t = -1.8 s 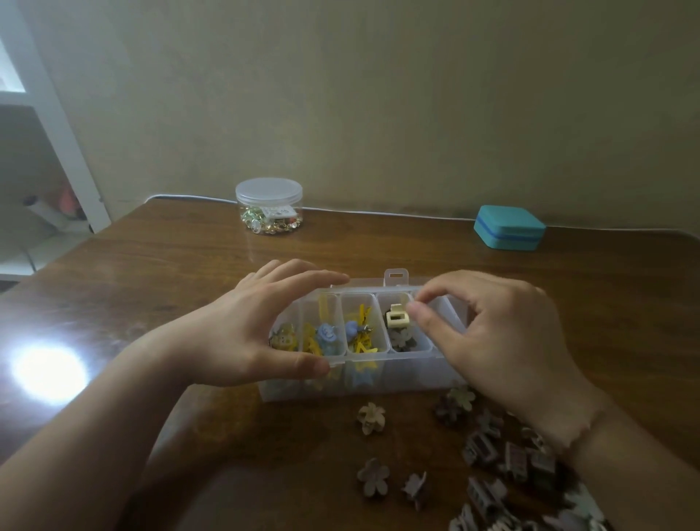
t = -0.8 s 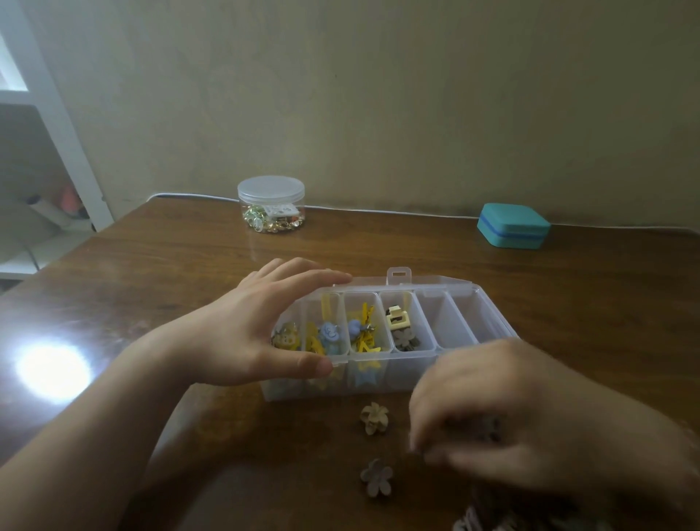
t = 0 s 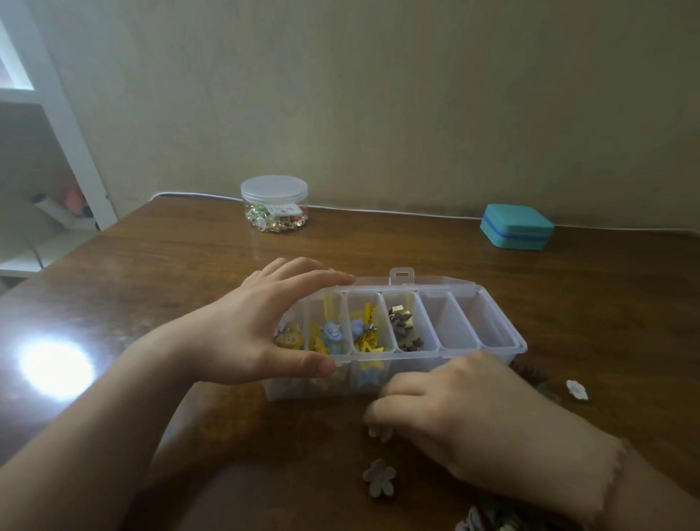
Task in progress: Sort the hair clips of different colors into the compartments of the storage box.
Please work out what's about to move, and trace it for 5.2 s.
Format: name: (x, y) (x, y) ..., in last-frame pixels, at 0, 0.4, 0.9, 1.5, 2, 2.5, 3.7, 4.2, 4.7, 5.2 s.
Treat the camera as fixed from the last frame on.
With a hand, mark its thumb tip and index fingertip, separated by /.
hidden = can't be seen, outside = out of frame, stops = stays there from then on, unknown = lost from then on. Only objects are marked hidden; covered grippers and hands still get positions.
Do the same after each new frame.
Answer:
clear compartment storage box with yellow handle: (384, 344) (384, 344) (384, 344) (374, 343) (372, 340) (372, 341) (364, 342) (365, 341) (370, 346) (383, 347)
beige flower hair clip: (380, 429) (415, 321) (398, 332) stops
dark brown flower hair clip: (453, 409) (453, 409) (453, 409) (453, 409) (446, 323) (420, 332) (420, 332) (420, 332) (420, 332) hidden
olive flower hair clip: (470, 398) (470, 398) (470, 398) (470, 398) (470, 398) (474, 398) (420, 341) (420, 341) (420, 341) hidden
small dark brown hair clip: hidden hidden hidden hidden hidden hidden (489, 385) (506, 265) hidden hidden
small white hair clip: (576, 390) (576, 390) (576, 390) (576, 390) (576, 390) (576, 390) (576, 390) (576, 390) (576, 390) (549, 340)
left hand: (338, 367)/(359, 275) (336, 368)/(359, 276) (337, 369)/(358, 276) (322, 366)/(348, 272) (335, 372)/(355, 255) (356, 364)/(361, 265) (343, 364)/(355, 264) (348, 361)/(357, 264) (350, 367)/(361, 269) (368, 371)/(374, 272)
right hand: (395, 449)/(359, 432) (420, 339)/(408, 299) (378, 522)/(361, 505) (465, 334)/(456, 330) (442, 347)/(427, 316) (454, 384)/(443, 355) (495, 359)/(496, 354) (507, 271)/(507, 260) (553, 369)/(541, 352) (536, 338)/(543, 336)

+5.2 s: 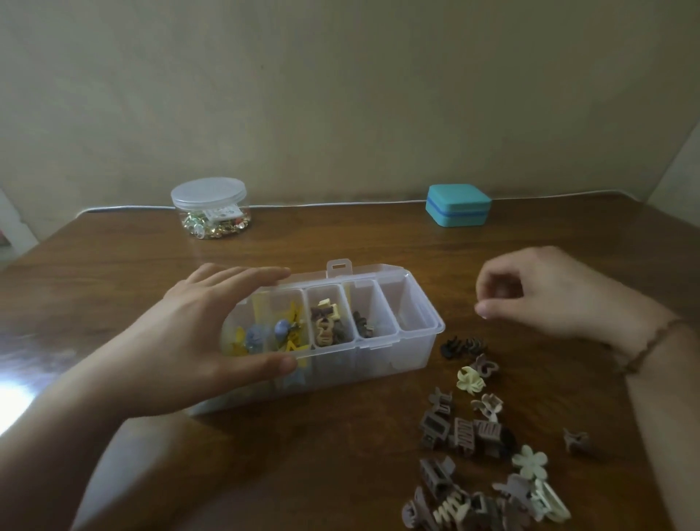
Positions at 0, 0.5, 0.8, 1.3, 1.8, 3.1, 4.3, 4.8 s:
clear compartment storage box with yellow handle: (313, 344) (315, 345) (329, 341) (319, 344) stops
small white hair clip: (481, 312) (379, 333) (306, 348) stops
dark brown wavy hair clip: (471, 347) (471, 347) (471, 347) (470, 345) (355, 317) hidden hidden hidden
cream flower hair clip: (470, 379) (470, 379) (470, 379) (470, 379) (470, 379) (470, 379) (470, 379) (418, 341)
left hand: (293, 372)/(301, 268) (303, 371)/(304, 251) (304, 369)/(302, 257) (295, 371)/(297, 262) (293, 372)/(298, 265) stops
right hand: (472, 311)/(477, 308) (328, 319)/(316, 311) (447, 315)/(437, 310) (469, 342)/(449, 336) (373, 300)/(361, 277) (453, 323)/(423, 308) (402, 253)/(398, 249) (455, 398)/(458, 389)

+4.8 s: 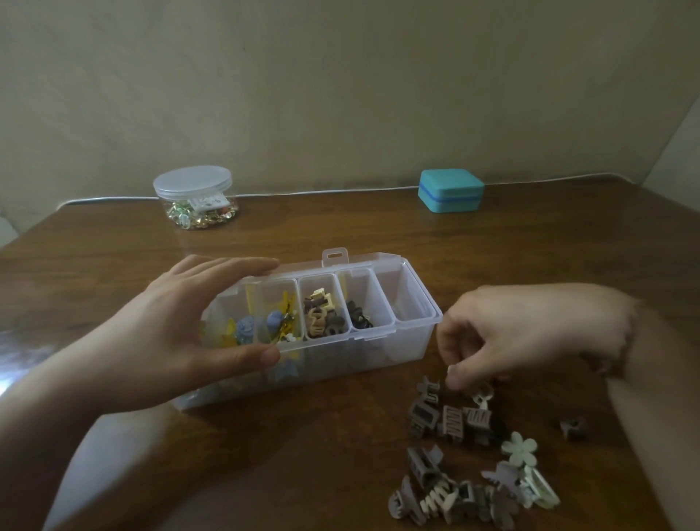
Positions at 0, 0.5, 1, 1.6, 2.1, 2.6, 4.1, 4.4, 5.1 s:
cream flower hair clip: (402, 329) (354, 292) (356, 304) (356, 304) (356, 304) (356, 304) (356, 304) hidden hidden
beige openwork hair clip: (480, 395) (480, 395) (480, 395) (355, 283) hidden hidden hidden hidden hidden
grey rectangular hair clip: (423, 416) (423, 416) (423, 416) (423, 416) (423, 416) (423, 416) (423, 416) (387, 384) (413, 391)
right hand: (445, 385)/(447, 376) (374, 279)/(363, 251) (523, 422)/(464, 393) (369, 263)/(363, 243) (588, 483)/(531, 411) (379, 270)/(373, 254) (421, 426)/(373, 411) (391, 393)/(357, 370) (421, 406)/(379, 364)

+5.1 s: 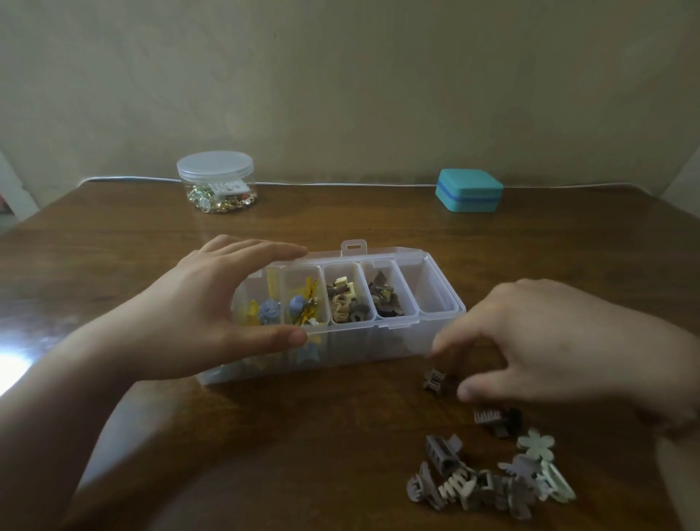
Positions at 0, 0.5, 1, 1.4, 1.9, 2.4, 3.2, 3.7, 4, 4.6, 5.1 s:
grey rectangular hair clip: (435, 381) (438, 288) hidden hidden hidden hidden hidden hidden hidden hidden hidden
brown slotted hair clip: (488, 418) (488, 418) (475, 393) hidden hidden hidden hidden hidden hidden hidden hidden
pale green flower hair clip: (536, 445) (536, 445) (536, 445) (536, 445) (536, 445) (536, 445) (472, 257) hidden hidden hidden hidden
pale green oblong hair clip: (557, 482) (557, 482) (557, 482) (557, 482) (557, 482) (557, 482) (557, 482) (557, 482) (555, 475) (417, 300) (417, 300)
right hand: (442, 395)/(401, 353) (434, 295)/(426, 278) (461, 411)/(430, 386) (454, 272)/(458, 259) (494, 404)/(484, 380) (457, 277)/(460, 261) (470, 253)/(490, 244) (543, 432)/(484, 344) (555, 515)/(504, 420) (474, 362)/(468, 333) (521, 476)/(482, 454)

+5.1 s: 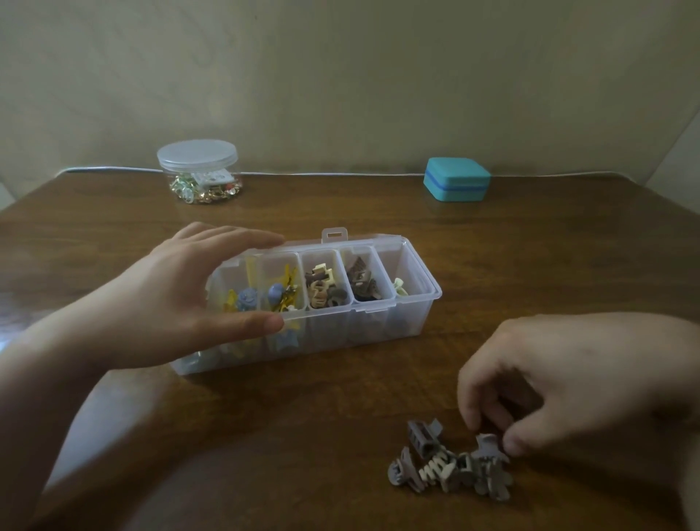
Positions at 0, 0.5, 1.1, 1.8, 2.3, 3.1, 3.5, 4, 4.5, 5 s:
lilac-grey hair clip: (489, 446) (439, 318) hidden hidden hidden hidden hidden hidden hidden hidden
grey-brown rectangular claw clip: (424, 436) (424, 436) (428, 440) (391, 275) hidden hidden hidden hidden hidden hidden
mauve round hair clip: (404, 470) (404, 470) (404, 470) (404, 470) (387, 349) hidden hidden hidden hidden hidden
cream zigzag hair clip: (436, 469) (436, 469) (436, 469) (436, 469) (436, 469) (409, 390) (402, 287) stops
grey flower hair clip: (467, 470) (467, 470) (467, 470) (467, 470) (467, 470) (467, 470) (467, 470) (423, 361) (396, 273) hidden
taupe flower hair clip: (497, 481) (497, 481) (497, 481) (497, 481) (497, 481) (497, 481) (497, 481) (497, 481) (497, 481) (414, 214)
right hand: (499, 457)/(462, 437) (443, 326)/(432, 315) (446, 432)/(396, 433) (413, 288)/(407, 262) (383, 360)/(373, 339) (393, 409)/(383, 370) (436, 316)/(433, 298) (415, 363)/(412, 352) (497, 528)/(444, 437) (406, 231)/(411, 218)

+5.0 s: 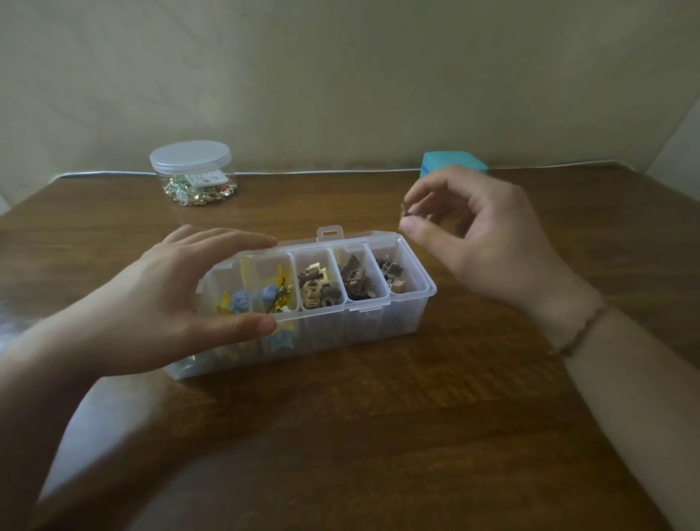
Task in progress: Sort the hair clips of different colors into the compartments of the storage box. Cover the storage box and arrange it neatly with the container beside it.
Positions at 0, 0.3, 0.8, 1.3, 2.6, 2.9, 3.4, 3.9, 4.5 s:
clear compartment storage box with yellow handle: (299, 309) (299, 309) (293, 303) (305, 308) (329, 264) (338, 217) (321, 156) stops
round clear jar of trinkets: (194, 173) (194, 173) (194, 173) (194, 173) (194, 173) (194, 173) (194, 173) (202, 167) (288, 111)
taupe flower hair clip: (406, 210) (389, 257) hidden hidden hidden hidden hidden hidden hidden
left hand: (274, 327)/(281, 241) (58, 179)/(138, 228) (81, 141)/(165, 231) (225, 361)/(221, 285) (270, 287)/(243, 252) (285, 236)/(262, 216) (284, 154)/(274, 143) (231, 161)/(188, 145) (311, 109)/(274, 86)
right hand: (398, 228)/(403, 214) (431, 195)/(409, 216) (497, 161)/(407, 218) (379, 334)/(401, 284) (412, 272)/(413, 243) (404, 218)/(404, 203) (368, 161)/(372, 135) (423, 185)/(452, 159) (428, 186)/(452, 155)

